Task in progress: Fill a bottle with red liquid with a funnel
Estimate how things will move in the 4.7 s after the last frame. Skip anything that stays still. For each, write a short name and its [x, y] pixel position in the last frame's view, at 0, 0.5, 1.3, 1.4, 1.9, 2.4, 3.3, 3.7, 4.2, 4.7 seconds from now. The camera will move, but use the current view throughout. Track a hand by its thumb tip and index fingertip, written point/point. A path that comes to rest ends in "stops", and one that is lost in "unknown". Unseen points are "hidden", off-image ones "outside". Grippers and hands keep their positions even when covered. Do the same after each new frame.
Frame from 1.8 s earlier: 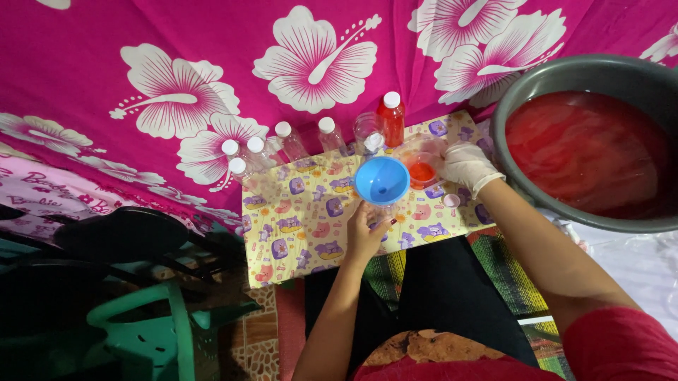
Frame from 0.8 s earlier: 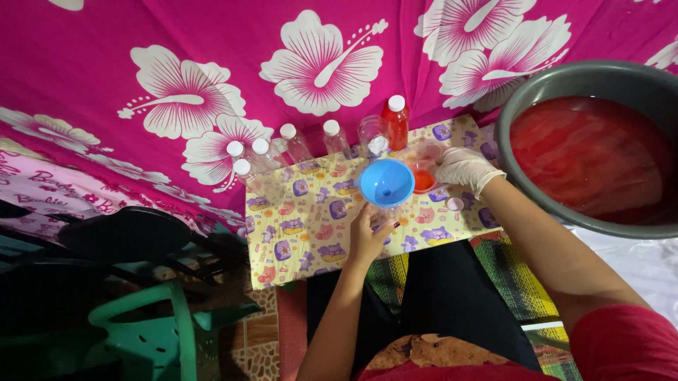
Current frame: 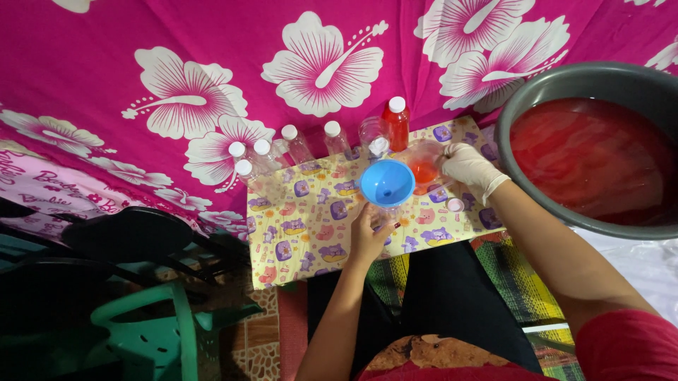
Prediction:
clear plastic measuring cup with pink handle: [424, 167] [422, 156] [420, 154] [419, 154] [417, 157] [418, 158] [419, 154] [419, 154] [426, 146] [424, 148]
left hand: [394, 225]/[379, 195] [396, 227]/[381, 199] [393, 233]/[372, 209] [391, 236]/[370, 211] [390, 239]/[364, 210] [390, 236]/[371, 213] [388, 235]/[370, 212] [388, 236]/[371, 213] stops
right hand: [434, 156]/[428, 156] [440, 152]/[432, 151] [426, 137]/[436, 151] [427, 137]/[437, 150] [421, 140]/[437, 153] [427, 142]/[438, 152] [425, 140]/[437, 151] [426, 140]/[436, 150] [439, 130]/[446, 138] [430, 136]/[441, 148]

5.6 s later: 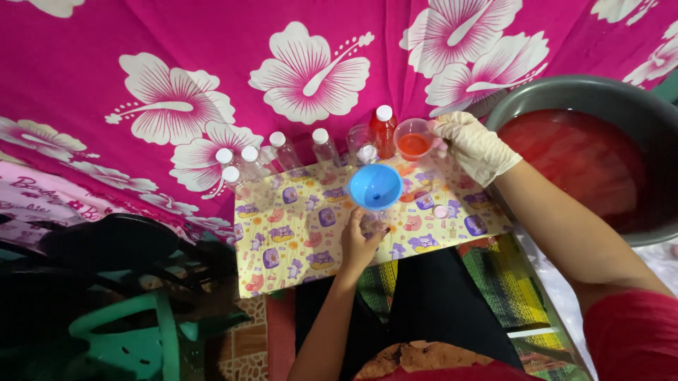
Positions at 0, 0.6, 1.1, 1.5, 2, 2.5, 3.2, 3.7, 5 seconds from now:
clear plastic measuring cup with pink handle: [413, 140] [414, 134] [415, 140] [418, 133] [383, 112] [375, 137] [377, 151] [374, 159] [377, 161]
blue plastic funnel: [375, 187] [375, 187] [375, 187] [375, 187] [375, 187] [375, 187] [375, 187] [375, 204] [373, 203]
left hand: [384, 231]/[367, 207] [394, 220]/[376, 198] [394, 225]/[373, 196] [391, 226]/[371, 196] [392, 229]/[372, 213] [393, 242]/[370, 231] [394, 243]/[368, 223] [395, 234]/[345, 193] [388, 226]/[316, 188]
right hand: [422, 125]/[430, 136] [425, 121]/[433, 131] [422, 128]/[433, 140] [428, 118]/[438, 130] [400, 93]/[412, 112] [386, 114]/[398, 136] [386, 133]/[397, 153] [383, 141]/[396, 160] [383, 147]/[399, 172]

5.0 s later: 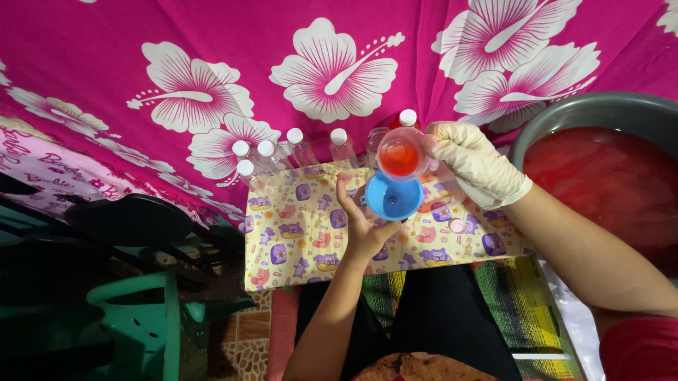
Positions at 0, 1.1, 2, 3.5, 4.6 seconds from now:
left hand: [405, 220]/[336, 176] [394, 231]/[367, 189] [412, 233]/[392, 210] stops
right hand: [409, 140]/[423, 166] [416, 143]/[427, 165] [418, 141]/[432, 166] [418, 137]/[431, 164] [423, 136]/[434, 161]

